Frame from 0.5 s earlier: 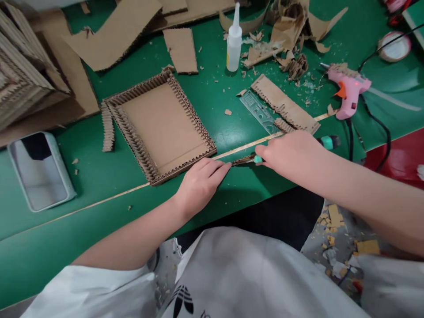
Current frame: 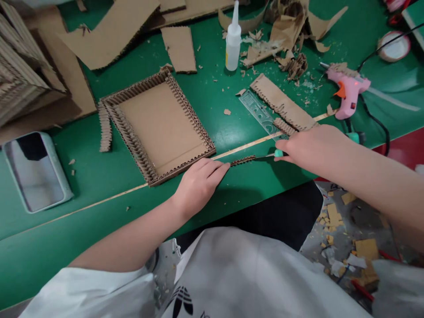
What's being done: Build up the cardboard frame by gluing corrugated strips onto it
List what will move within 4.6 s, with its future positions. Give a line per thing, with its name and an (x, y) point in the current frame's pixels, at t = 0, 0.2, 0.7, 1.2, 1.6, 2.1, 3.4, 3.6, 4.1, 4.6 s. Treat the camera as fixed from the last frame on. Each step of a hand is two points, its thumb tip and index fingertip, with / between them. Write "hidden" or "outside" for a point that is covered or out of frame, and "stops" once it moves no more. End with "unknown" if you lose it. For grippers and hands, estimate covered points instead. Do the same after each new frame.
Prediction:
narrow corrugated cardboard strip: (237, 163) (238, 163) (220, 150) (213, 156) (216, 158) (234, 175) (215, 178) (215, 178) (221, 178) (229, 176)
black and teal utility knife: (285, 154) (293, 150) (267, 121) (275, 124) (275, 124) (272, 121) (246, 166) (250, 166) (260, 168) (275, 167)
left hand: (221, 172)/(231, 166) (221, 172)/(231, 165) (221, 172)/(217, 157) (220, 176)/(216, 162) (219, 170)/(223, 164) (228, 181)/(228, 169) (215, 180)/(217, 167) (216, 181)/(218, 169) (216, 181)/(220, 172) (217, 180)/(221, 176)
right hand: (278, 157)/(287, 152) (285, 155)/(295, 149) (254, 127)/(260, 109) (210, 155)/(215, 156) (216, 154)/(220, 153) (257, 126)/(251, 118) (228, 174)/(224, 176) (232, 174)/(226, 174) (243, 174)/(235, 172) (263, 170)/(250, 169)

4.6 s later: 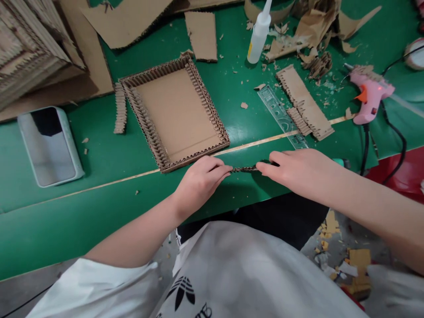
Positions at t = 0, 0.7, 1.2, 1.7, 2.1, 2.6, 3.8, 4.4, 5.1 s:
narrow corrugated cardboard strip: (241, 170) (246, 170) (244, 167) (230, 164) (236, 151) (244, 180) (224, 108) (184, 81) (191, 91)
black and teal utility knife: (291, 165) (309, 166) (298, 133) (316, 136) stops
rectangular cardboard frame: (174, 113) (174, 113) (174, 113) (174, 113) (174, 113) (174, 113) (207, 128) (221, 136) (221, 136)
left hand: (229, 173)/(233, 169) (230, 172)/(232, 170) (229, 171)/(231, 166) (223, 169)/(220, 146) (220, 168)/(220, 150) (203, 193)/(211, 185) (174, 131)/(173, 116) (109, 34)/(120, 29) (165, 96)/(176, 104)
right hand: (276, 167)/(261, 166) (314, 167)/(290, 166) (284, 139)/(281, 128) (253, 163)/(245, 159) (259, 150)/(255, 145) (280, 169)/(274, 165) (251, 108)/(243, 101) (202, 73)/(199, 72) (208, 91)/(208, 92)

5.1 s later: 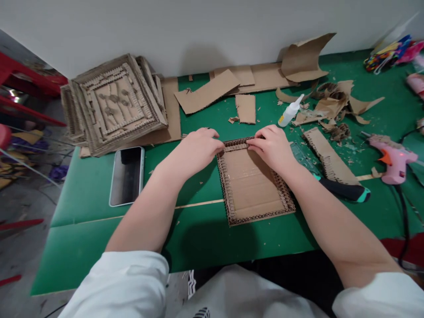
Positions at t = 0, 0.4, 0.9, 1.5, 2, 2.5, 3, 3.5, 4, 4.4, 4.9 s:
narrow corrugated cardboard strip: (236, 145) (240, 143) (239, 143) (240, 143) (246, 142) (247, 141) (247, 143) (247, 144) (221, 120) (198, 136) (198, 136)
white glue bottle: (290, 113) (290, 113) (290, 113) (290, 113) (290, 111) (289, 112) (295, 75) (306, 87) (304, 104) (268, 119) (247, 121)
left hand: (219, 148)/(223, 152) (225, 154)/(227, 150) (225, 155)/(227, 150) (224, 155)/(228, 148) (234, 148)/(230, 149) (235, 148)/(231, 149) (239, 150)/(237, 149) (240, 150)/(235, 151) (210, 127)/(210, 133) (227, 131)/(228, 131) (254, 142)/(253, 130)
right hand: (248, 145)/(247, 145) (261, 136)/(254, 137) (263, 142)/(252, 144) (264, 141)/(256, 145) (289, 118)/(303, 101) (279, 122)/(287, 111) (289, 88)/(289, 76) (314, 65)/(306, 77) (310, 60)/(303, 91) (255, 115)/(254, 107) (263, 93)/(242, 105)

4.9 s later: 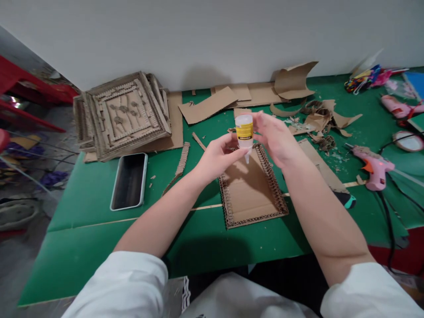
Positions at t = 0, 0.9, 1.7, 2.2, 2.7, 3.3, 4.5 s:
white glue bottle: (244, 133) (227, 135) (242, 140) (258, 130) (245, 136) (226, 140) (222, 141)
left hand: (250, 150)/(249, 140) (237, 145)/(236, 131) (255, 159)/(253, 156) (226, 136)/(228, 131) (215, 169)/(223, 163) (228, 176)/(233, 181) (228, 176)/(233, 182)
right hand: (257, 111)/(240, 119) (285, 92)/(250, 111) (229, 147)/(232, 138) (247, 129)/(250, 121) (233, 131)/(241, 134) (218, 138)/(234, 142) (213, 138)/(229, 144)

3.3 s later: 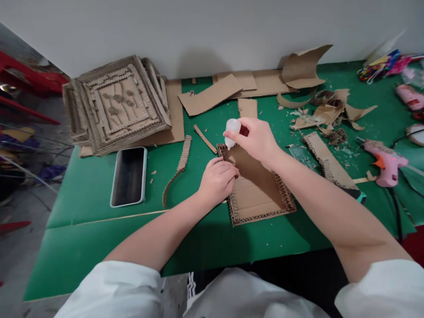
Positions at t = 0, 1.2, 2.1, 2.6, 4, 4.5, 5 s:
white glue bottle: (232, 133) (228, 134) (264, 128) (277, 128) (224, 98) (226, 107) (229, 117)
pink hot glue gun with glue stick: (388, 163) (388, 163) (388, 163) (388, 163) (422, 154) (402, 155) (360, 154)
left hand: (233, 171)/(239, 176) (233, 171)/(239, 177) (230, 168)/(241, 165) (269, 139)/(267, 127) (241, 122)/(231, 125) (236, 119)/(230, 128) (229, 156)/(234, 145)
right hand: (223, 131)/(240, 135) (219, 131)/(235, 138) (253, 124)/(260, 131) (304, 139)/(300, 125) (394, 170)/(406, 162) (378, 169)/(370, 159) (338, 169)/(337, 169)

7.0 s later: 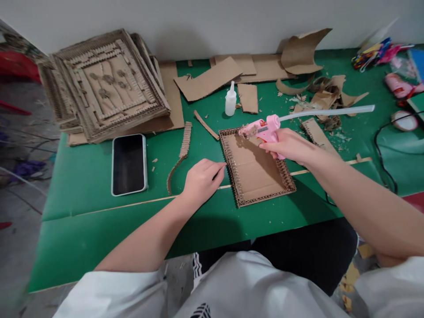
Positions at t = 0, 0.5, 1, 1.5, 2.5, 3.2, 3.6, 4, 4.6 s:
pink hot glue gun with glue stick: (266, 131) (271, 130) (275, 129) (276, 130) (277, 129) (279, 136) (280, 140) (277, 139) (276, 139)
right hand: (262, 147)/(272, 152) (266, 146)/(277, 154) (269, 146)/(281, 153) (269, 147)/(280, 148) (267, 149)/(276, 148) unknown

